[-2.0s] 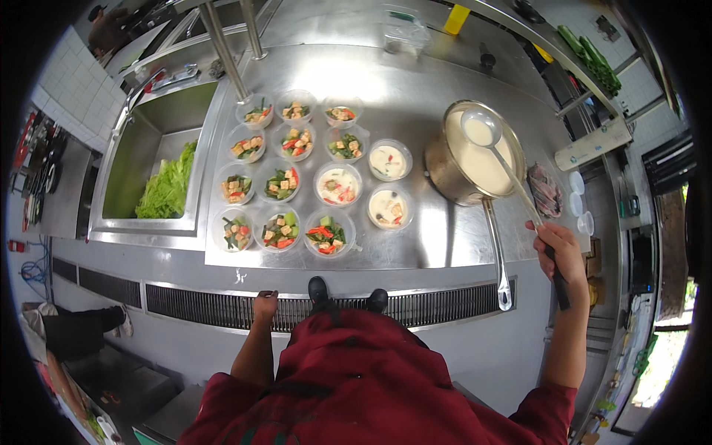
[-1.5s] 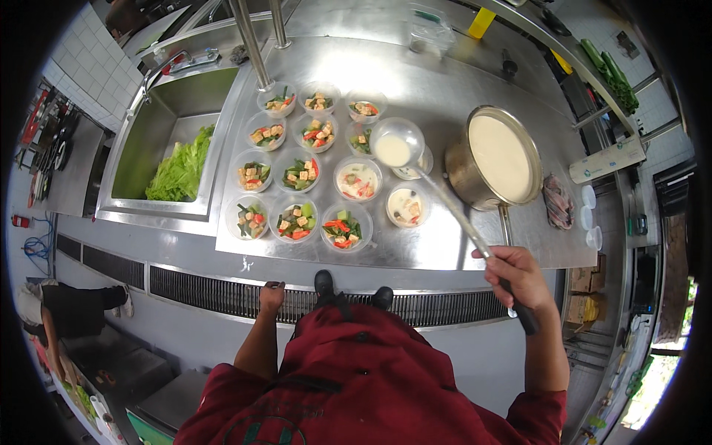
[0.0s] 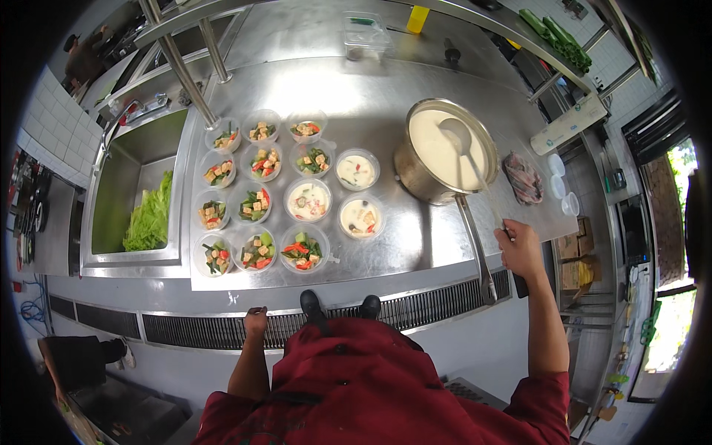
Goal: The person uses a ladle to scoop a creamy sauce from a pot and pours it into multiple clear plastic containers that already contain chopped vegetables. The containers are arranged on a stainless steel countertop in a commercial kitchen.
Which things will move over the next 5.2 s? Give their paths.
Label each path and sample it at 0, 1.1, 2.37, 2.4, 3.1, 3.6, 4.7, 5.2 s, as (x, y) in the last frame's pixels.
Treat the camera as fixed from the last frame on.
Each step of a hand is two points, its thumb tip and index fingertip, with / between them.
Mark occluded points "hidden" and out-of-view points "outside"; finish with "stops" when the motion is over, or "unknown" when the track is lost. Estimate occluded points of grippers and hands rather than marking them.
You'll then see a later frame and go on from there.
long metal ladle with black handle: (485, 189) (490, 176) (372, 197) (373, 197) (479, 189) (490, 191) (382, 188) (445, 180)
right hand: (499, 232)/(499, 232) (523, 205)/(508, 211) (401, 233)/(405, 218) (402, 235)/(406, 219) (488, 236)/(490, 230) (514, 220)/(503, 224) (403, 227)/(401, 223) (485, 220)/(467, 222)

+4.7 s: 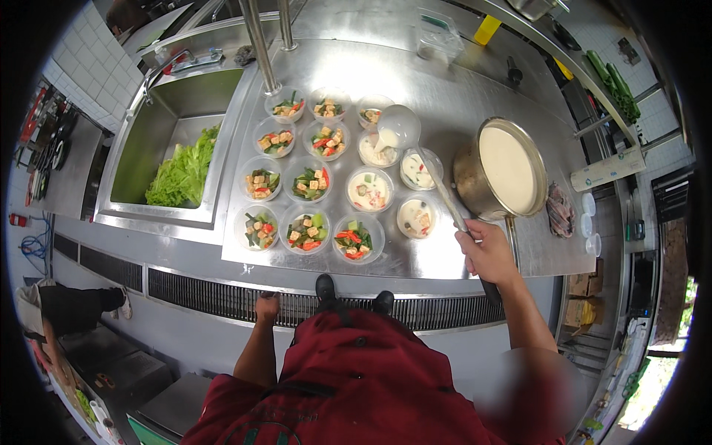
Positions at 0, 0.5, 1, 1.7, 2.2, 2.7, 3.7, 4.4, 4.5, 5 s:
long metal ladle with black handle: (444, 194) (505, 200) (532, 222) (546, 211) (512, 170) (440, 154) (502, 180) (535, 223) (535, 215) (468, 164)
left hand: (278, 292)/(273, 292) (283, 286)/(277, 288) (283, 281)/(277, 284) (287, 284)/(281, 286) (280, 286)/(273, 286) (267, 294)/(262, 295) (270, 291)/(269, 292) (278, 276)/(272, 278) (277, 278)/(272, 280) (273, 287)/(268, 288)
right hand: (457, 236)/(454, 231) (533, 245)/(516, 244) (531, 264)/(528, 262) (567, 240)/(553, 241) (538, 193)/(521, 198) (453, 173)/(446, 179) (510, 215)/(501, 211) (543, 252)/(532, 253) (548, 248)/(536, 248) (484, 186)/(471, 188)

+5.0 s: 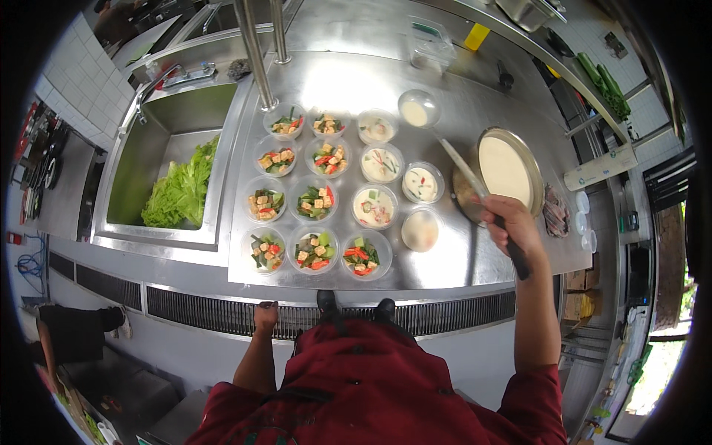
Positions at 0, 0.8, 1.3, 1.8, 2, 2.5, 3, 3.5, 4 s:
long metal ladle with black handle: (471, 178) (501, 197) (527, 225) (540, 224) (545, 216) (474, 195) (400, 199) (395, 206) (525, 219)
left hand: (277, 302)/(272, 303) (276, 299)/(270, 301) (286, 290)/(279, 292) (287, 296)/(281, 298) (289, 296)/(283, 298) (282, 299)/(277, 301) (275, 308)/(271, 306) (276, 304)/(271, 305) (281, 300)/(276, 302)
right hand: (487, 199)/(473, 201) (509, 231)/(497, 227) (527, 265)/(528, 261) (554, 246)/(543, 247) (563, 241)/(550, 243) (505, 222)/(488, 226) (419, 235)/(412, 235) (416, 250)/(418, 235) (527, 268)/(528, 261)

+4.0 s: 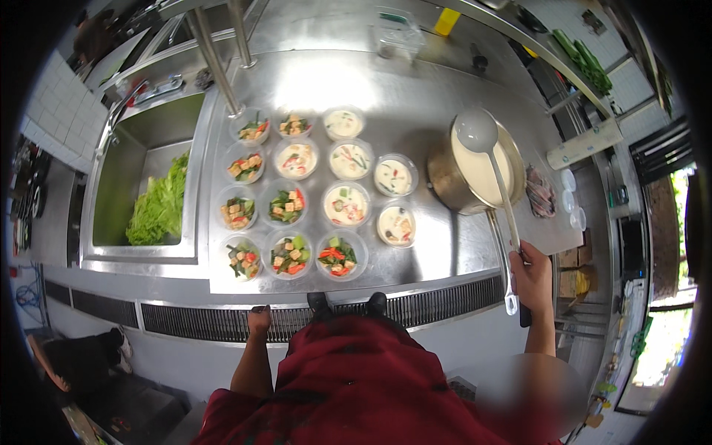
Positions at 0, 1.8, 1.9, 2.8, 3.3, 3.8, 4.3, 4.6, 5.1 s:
long metal ladle with black handle: (506, 204) (369, 196) (368, 195) (507, 200) (513, 218) (531, 214) (468, 221) (399, 234) (363, 233)
right hand: (512, 255)/(513, 247) (397, 233)/(389, 231) (395, 233)/(388, 230) (526, 245)/(513, 243) (517, 257)/(512, 257) (551, 247)/(538, 248) (506, 262)/(491, 264) (439, 271)/(426, 270) (394, 275)/(393, 263)

